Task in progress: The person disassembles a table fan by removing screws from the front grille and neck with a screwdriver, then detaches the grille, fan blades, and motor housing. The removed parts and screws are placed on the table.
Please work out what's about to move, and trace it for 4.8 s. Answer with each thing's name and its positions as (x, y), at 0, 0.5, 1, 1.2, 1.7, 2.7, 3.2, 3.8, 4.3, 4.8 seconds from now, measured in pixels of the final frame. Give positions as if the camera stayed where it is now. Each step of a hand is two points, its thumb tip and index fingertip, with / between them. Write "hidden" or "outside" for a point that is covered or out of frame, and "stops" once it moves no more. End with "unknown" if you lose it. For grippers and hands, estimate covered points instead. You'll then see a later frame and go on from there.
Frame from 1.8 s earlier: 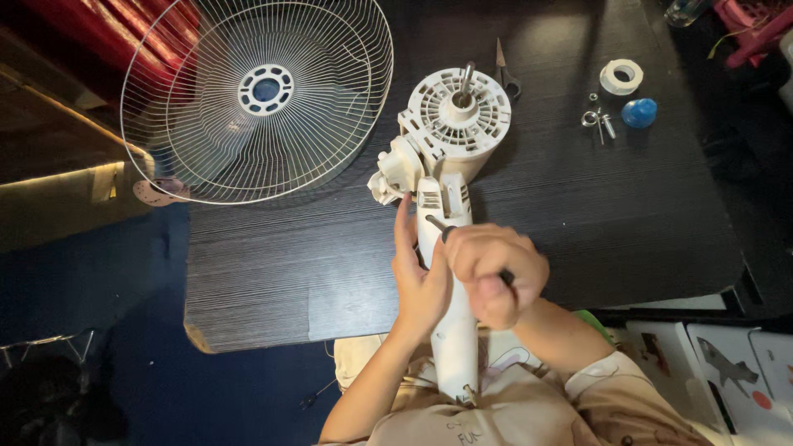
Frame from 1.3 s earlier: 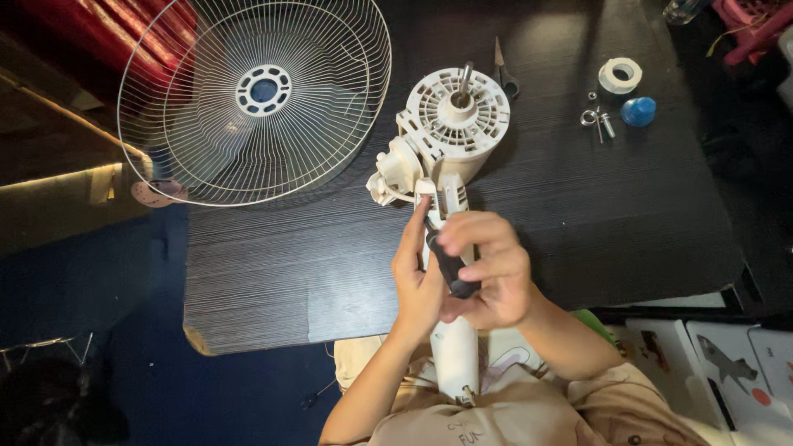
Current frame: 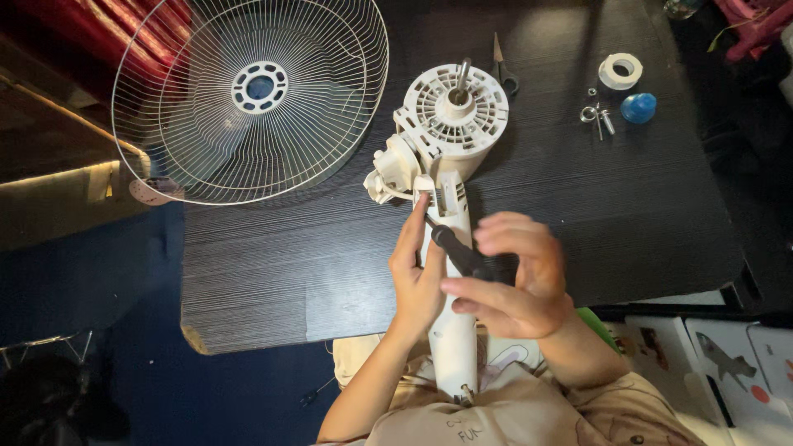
black-handled screwdriver: (458, 253) (447, 247) (451, 242) (455, 243) (452, 245) (447, 248) (442, 245) (453, 239) (451, 240) (544, 207)
left hand: (441, 236)/(425, 197) (441, 232)/(399, 187) (444, 230)/(400, 188) (446, 229)/(405, 187) (447, 229)/(412, 190) stops
right hand: (455, 297)/(454, 279) (479, 282)/(485, 259) (498, 262)/(500, 259) (500, 260)/(506, 262) (509, 271)/(520, 259) (488, 284)/(511, 267) (473, 272)/(513, 262) (490, 253)/(524, 248) (491, 253)/(521, 252) (587, 222)/(618, 202)

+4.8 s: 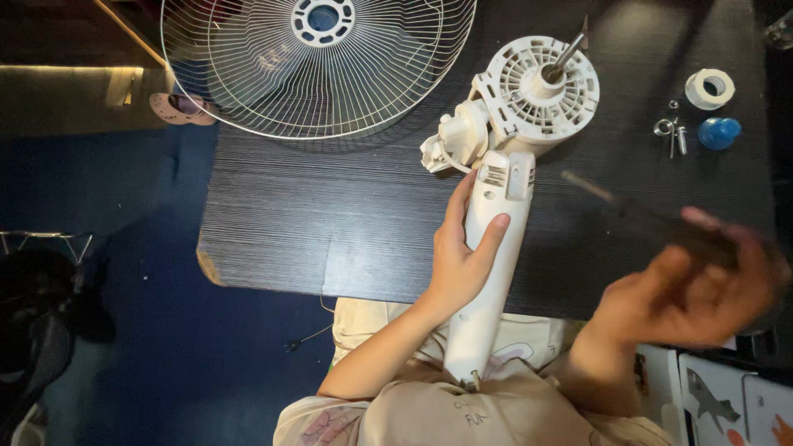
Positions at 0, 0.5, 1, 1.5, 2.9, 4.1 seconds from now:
white fan neck with motor housing: (506, 191) (505, 190) (502, 189) (501, 198) (484, 183) (474, 189)
black-handled screwdriver: (644, 218) (602, 182) (567, 185) (585, 175) stops
left hand: (504, 218)/(475, 171) (504, 218)/(473, 171) (500, 235)/(477, 201) (510, 249)/(471, 186) (464, 238)/(474, 197) (457, 239)/(460, 203)
right hand: (671, 245)/(714, 232) (587, 191)/(614, 190) (550, 199)/(572, 192) (564, 185)/(520, 168) (714, 129)/(734, 114) (691, 116)/(694, 104)

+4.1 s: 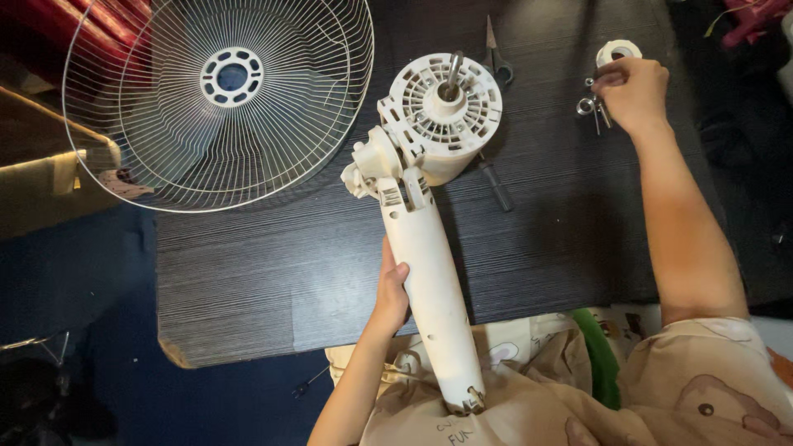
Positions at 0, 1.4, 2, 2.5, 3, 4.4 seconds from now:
white fan neck with motor housing: (411, 207) (402, 196) (386, 165) (387, 167) (383, 173) (377, 178)
black-handled screwdriver: (493, 181) (508, 195) (480, 321) (456, 329) (459, 333) (467, 309)
left hand: (405, 261)/(404, 222) (386, 249)/(411, 235) (366, 218)/(422, 221) (366, 223)/(419, 221) (366, 231)/(423, 229) (408, 238)/(402, 224)
right hand: (601, 85)/(601, 73) (531, 198)/(530, 185) (526, 315)/(531, 293) (466, 333)/(493, 310) (452, 344)/(477, 315) (482, 311)/(481, 308)

